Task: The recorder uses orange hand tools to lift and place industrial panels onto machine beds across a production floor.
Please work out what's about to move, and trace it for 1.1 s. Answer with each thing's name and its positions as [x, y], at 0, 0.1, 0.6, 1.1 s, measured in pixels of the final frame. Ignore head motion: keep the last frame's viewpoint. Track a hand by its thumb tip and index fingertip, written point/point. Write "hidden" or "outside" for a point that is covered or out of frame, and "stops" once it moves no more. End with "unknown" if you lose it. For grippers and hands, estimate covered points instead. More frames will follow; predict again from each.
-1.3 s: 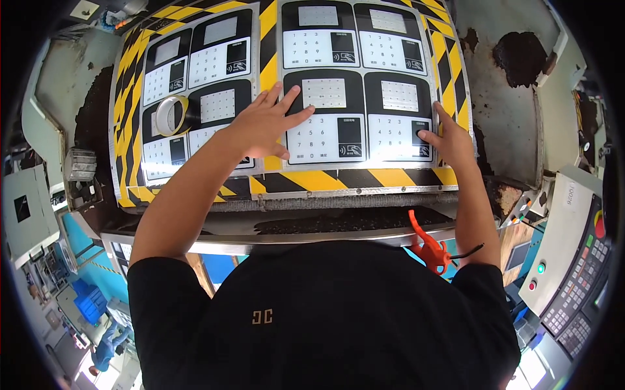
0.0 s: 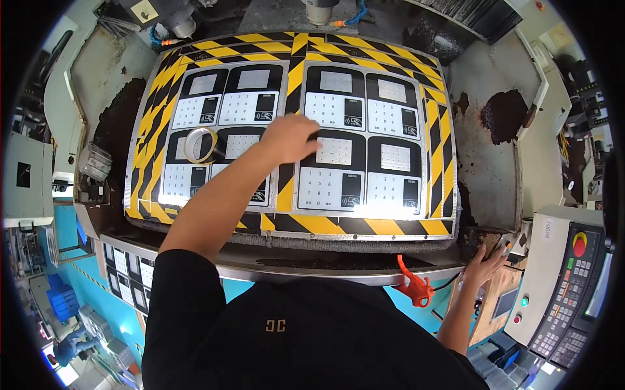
roll of yellow-black tape: [203, 146] [203, 146] [199, 145] [122, 245]
orange air blow gun: [414, 287] [414, 287] [391, 270] [336, 239]
left hand: [318, 145]/[315, 131] [307, 131]/[302, 117] [207, 160]/[204, 155] [136, 255]/[127, 250]
right hand: [485, 245]/[506, 246] [485, 247]/[506, 247] [406, 277]/[412, 258] [318, 254]/[331, 233]

